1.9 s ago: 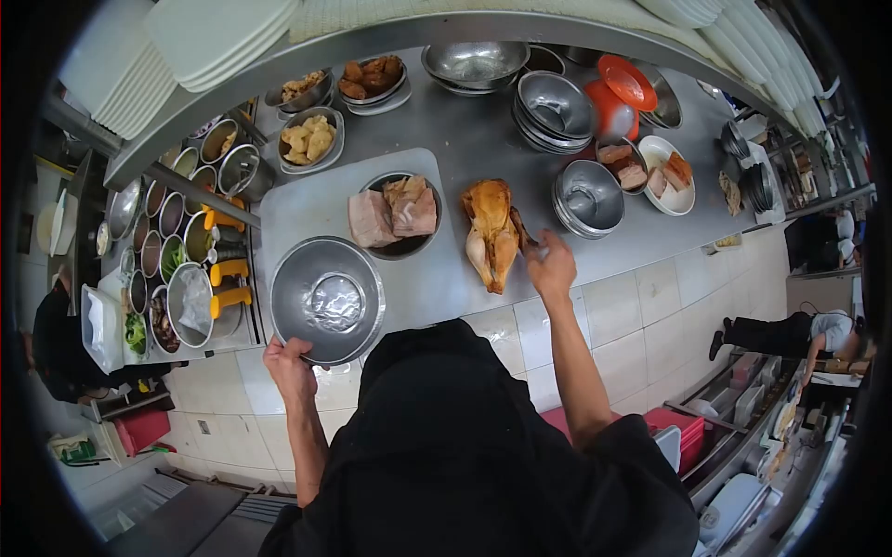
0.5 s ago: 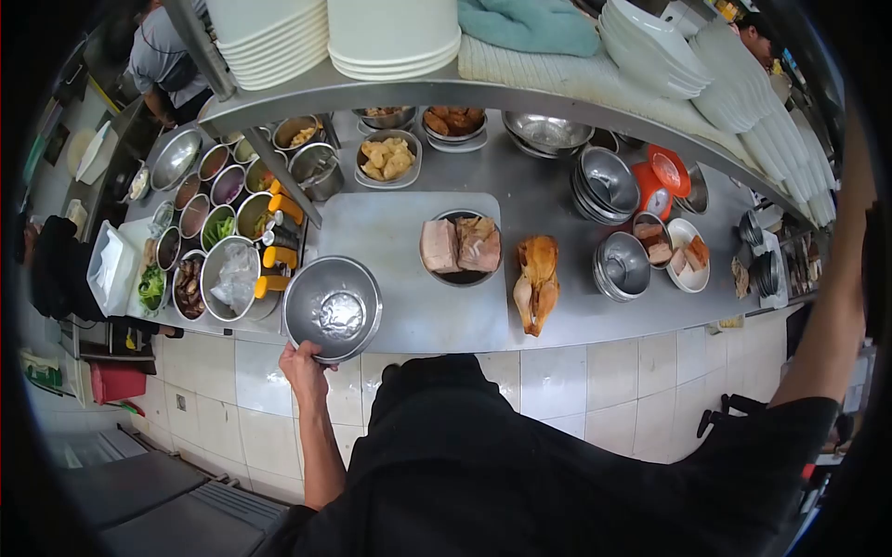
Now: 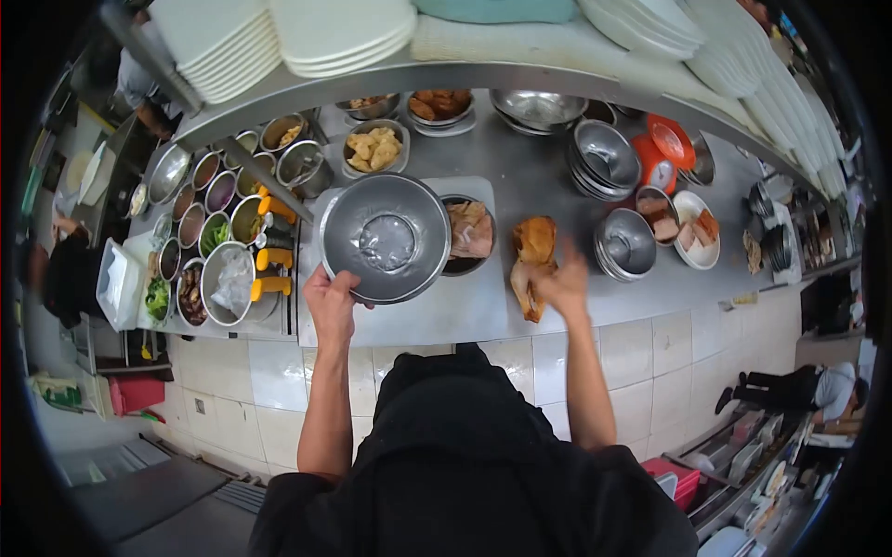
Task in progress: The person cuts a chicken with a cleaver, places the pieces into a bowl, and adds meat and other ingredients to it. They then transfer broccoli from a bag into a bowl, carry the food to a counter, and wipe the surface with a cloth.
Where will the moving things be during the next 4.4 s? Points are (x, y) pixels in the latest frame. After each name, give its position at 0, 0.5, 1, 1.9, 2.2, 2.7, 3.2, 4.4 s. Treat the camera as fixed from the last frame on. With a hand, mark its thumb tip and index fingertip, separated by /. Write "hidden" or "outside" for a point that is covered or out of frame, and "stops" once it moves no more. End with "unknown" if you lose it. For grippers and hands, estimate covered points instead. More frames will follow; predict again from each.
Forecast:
large steel bowl: (385, 238) (347, 256) (335, 253) (333, 254) (333, 254) (333, 254) (335, 243) (335, 234)
small steel bowl: (463, 234) (463, 234) (463, 234) (463, 234) (463, 234) (519, 171) stops
pale pork belly block: (430, 234) (430, 234) (430, 234) (350, 241) (320, 259) (317, 246) stops
brownish pork chunk: (470, 228) (470, 228) (463, 231) (394, 214) (341, 244) (349, 233) stops
roast chicken: (531, 262) (531, 262) (531, 262) (531, 262) (531, 262) (531, 262) (541, 259) (408, 268)
left hand: (350, 274)/(353, 266) (328, 291)/(327, 281) (319, 281)/(289, 281) (350, 257)/(334, 203) (329, 279)/(316, 231) (374, 313)/(369, 311) (321, 275)/(324, 274) (276, 247)/(266, 239)
right hand: (530, 261)/(562, 232) (530, 254)/(574, 221) (469, 251)/(442, 190) (406, 241)/(385, 172) (362, 262)/(342, 217) (510, 200)/(510, 187) (546, 257)/(567, 236) (433, 245)/(475, 240)

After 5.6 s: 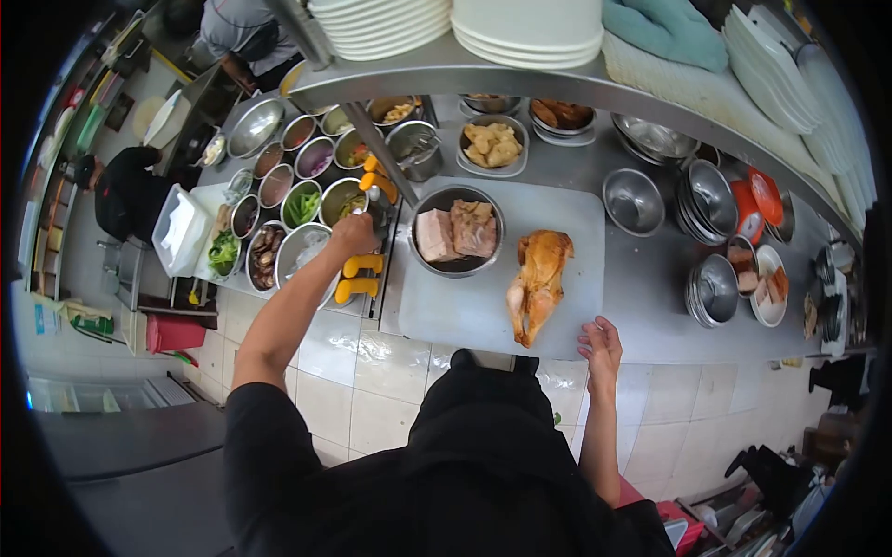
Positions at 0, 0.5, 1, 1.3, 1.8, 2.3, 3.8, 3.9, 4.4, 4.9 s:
steel cleaver: (374, 206) (340, 200) (332, 274) (429, 314) (526, 266) (539, 268) (538, 294) (538, 289) (540, 286) (546, 277)
left hand: (374, 234)/(364, 224) (339, 198)/(332, 191) (194, 277)/(193, 259) (410, 381)/(394, 374) (507, 313)/(513, 356) (520, 319)/(519, 354) (537, 314)/(520, 342) stops
right hand: (590, 322)/(596, 315) (580, 299)/(586, 287) (429, 266)/(417, 223) (505, 252)/(493, 238) (552, 258)/(555, 232) (552, 263)/(558, 237) (512, 230)/(502, 194) (511, 220)/(501, 180) (533, 233)/(526, 194) (562, 310)/(554, 293)

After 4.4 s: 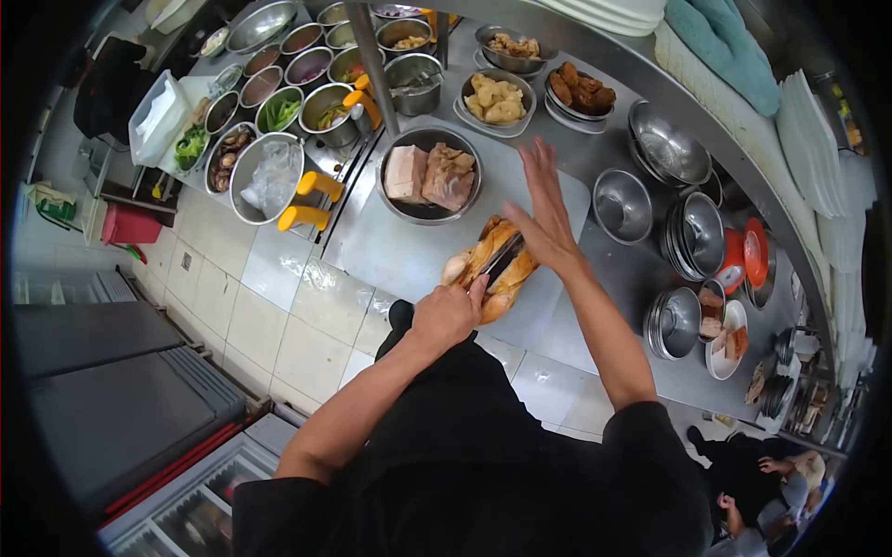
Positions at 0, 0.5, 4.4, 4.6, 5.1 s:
roast chicken: (492, 267) (490, 268) (548, 247) (548, 247) (554, 253)
steel cleaver: (502, 258) (511, 249) hidden (443, 278) (506, 290)
right hand: (512, 198)/(518, 155) (518, 289)/(514, 270) unknown

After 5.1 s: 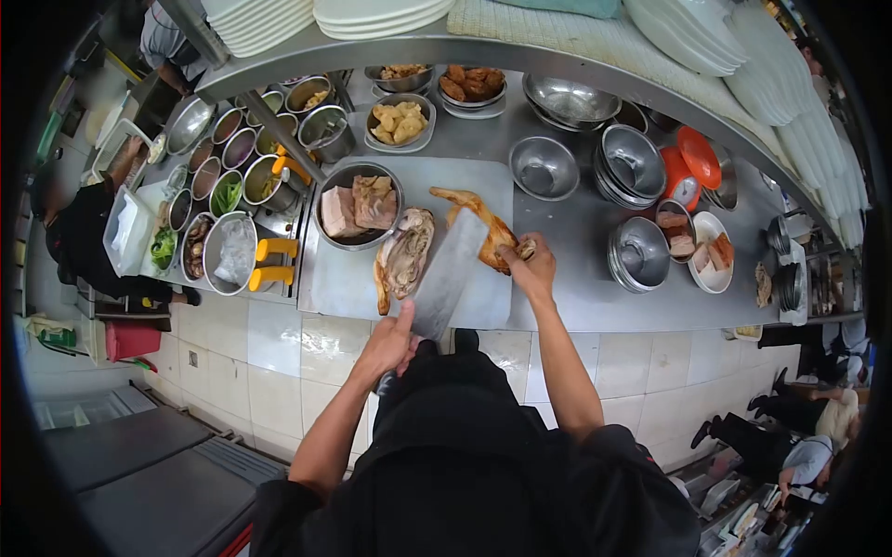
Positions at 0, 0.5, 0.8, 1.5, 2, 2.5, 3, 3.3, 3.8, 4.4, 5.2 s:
roast chicken: (488, 234) (481, 228) (479, 223) stops
roast chicken half: (403, 256) (403, 256) (403, 256) (384, 268) (342, 275) (369, 285) (371, 282) (375, 282) (378, 277) (370, 273) (371, 283)
steel cleaver: (446, 278) (473, 255) (484, 244) (308, 317) (289, 311) (291, 316) (355, 308) (362, 302) (395, 275) (323, 280) (251, 286)
left hand: (408, 295)/(407, 345) (445, 264)/(424, 309) (455, 252)/(436, 302) (277, 344)/(287, 391) (260, 332)/(266, 373) (261, 342)/(273, 384) (323, 327)/(325, 377) (332, 322)/(334, 373) (368, 296)/(364, 345) (294, 321)/(310, 365) (229, 320)/(232, 354)
right hand: (508, 248)/(523, 238) (506, 252)/(517, 236) (508, 245)/(518, 231) (423, 253)/(421, 220) (410, 270)/(402, 252) (443, 288)/(431, 274) (413, 281)/(420, 258) (415, 282)/(422, 259) (416, 281)/(422, 259) (372, 193)/(390, 198) (386, 295)/(364, 262)

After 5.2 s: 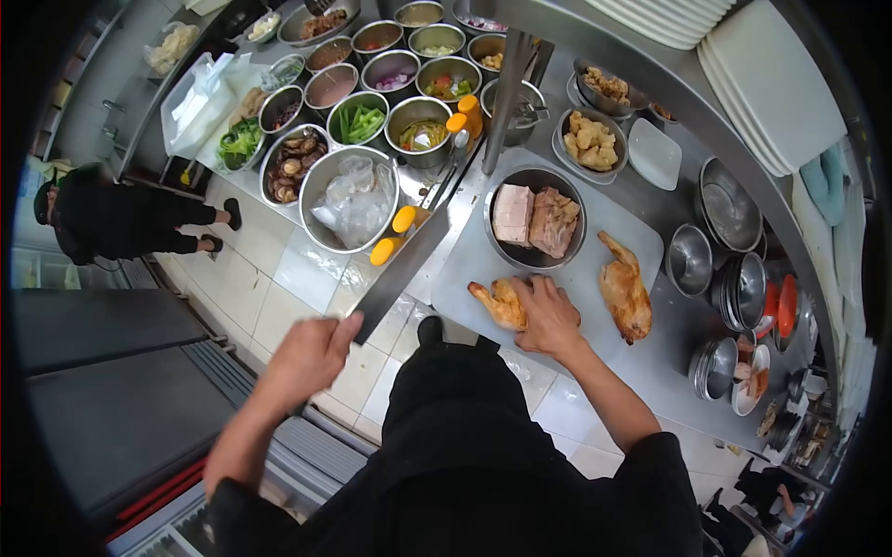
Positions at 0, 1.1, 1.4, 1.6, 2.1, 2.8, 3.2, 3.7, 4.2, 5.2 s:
large steel bowl: (535, 217) (535, 217) (535, 217) (535, 217) (541, 223) (382, 251) (241, 84) (243, 42) (264, 44) (269, 42)
roast chicken: (624, 291) (624, 291) (624, 291) (628, 282) (641, 261) (382, 175) (258, 51) (250, 20) (270, 24) (274, 30)
roast chicken half: (513, 305) (514, 206) (524, 213) (531, 226) (530, 224) (371, 248) (243, 87) (249, 42) (268, 44) (264, 33)
steel cleaver: (399, 276) (400, 181) (439, 162) (453, 145) hidden hidden hidden hidden hidden hidden
steel colander: (318, 19) (318, 19) (318, 19) (318, 19) (318, 19) (318, 19) (318, 19) (325, 23) (335, 6) (320, 86)
browned meat pieces: (322, 24) (322, 24) (322, 24) (322, 24) (322, 24) (322, 24) (322, 24) (322, 28) (329, 9) (322, 86)
left hand: (357, 313)/(340, 350) (423, 176)/(412, 188) (450, 184)/(434, 184) (461, 173)/(447, 169) (506, 244)/(506, 237) (354, 254)/(372, 248) (232, 97)/(246, 94) (241, 55)/(250, 56) (262, 53)/(270, 55) (259, 73)/(277, 66)
right hand: (525, 326)/(519, 284) (507, 226)/(530, 180) (541, 237)/(575, 184) (621, 295)/(644, 248) (632, 275)/(646, 223) (373, 186)/(384, 105) (281, 10)/(300, 1) (355, 16)/(369, 16) outside/(374, 2) (354, 89)/(365, 86)

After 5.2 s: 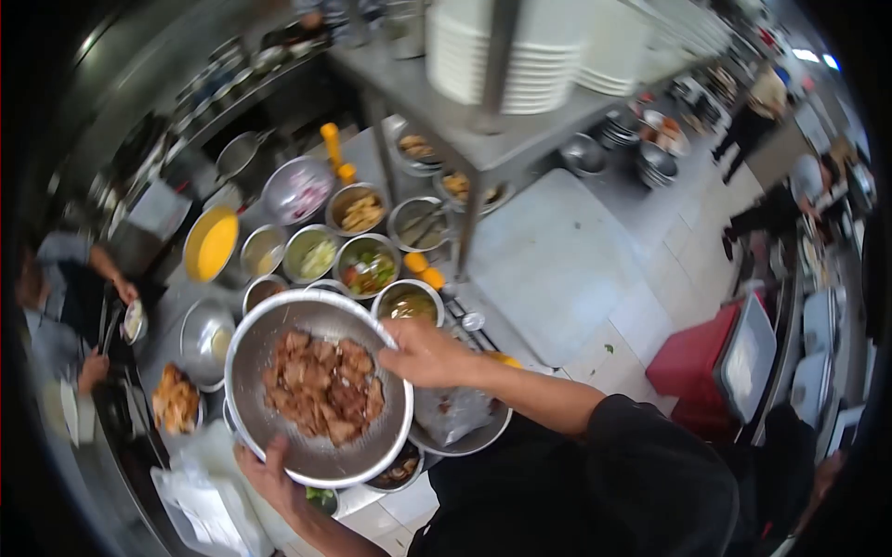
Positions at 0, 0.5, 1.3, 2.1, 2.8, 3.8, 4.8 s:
small steel bowl: (583, 155) (583, 155) (584, 248) (573, 258) (438, 326) (290, 485) (312, 367)
steel colander: (319, 387) (465, 352) (569, 220) (474, 311) (196, 336) stops
browned meat pieces: (322, 386) (467, 350) (586, 224) (573, 259) (432, 325) (299, 475) (318, 362)
pinch of pale shredded strips: hidden hidden hidden hidden hidden (302, 384) (325, 377)
left hand: (266, 442)/(259, 419) (463, 405)/(444, 379) (577, 257)/(583, 267) (474, 397)/(470, 387) (214, 376)/(232, 376) (301, 510)/(296, 509) (310, 395)/(307, 391)
right hand: (383, 351)/(377, 341) (604, 165)/(613, 171) (599, 239)/(600, 241) (586, 258)/(588, 264) (484, 312)/(472, 314) (295, 380)/(292, 377) (319, 255)/(310, 248)

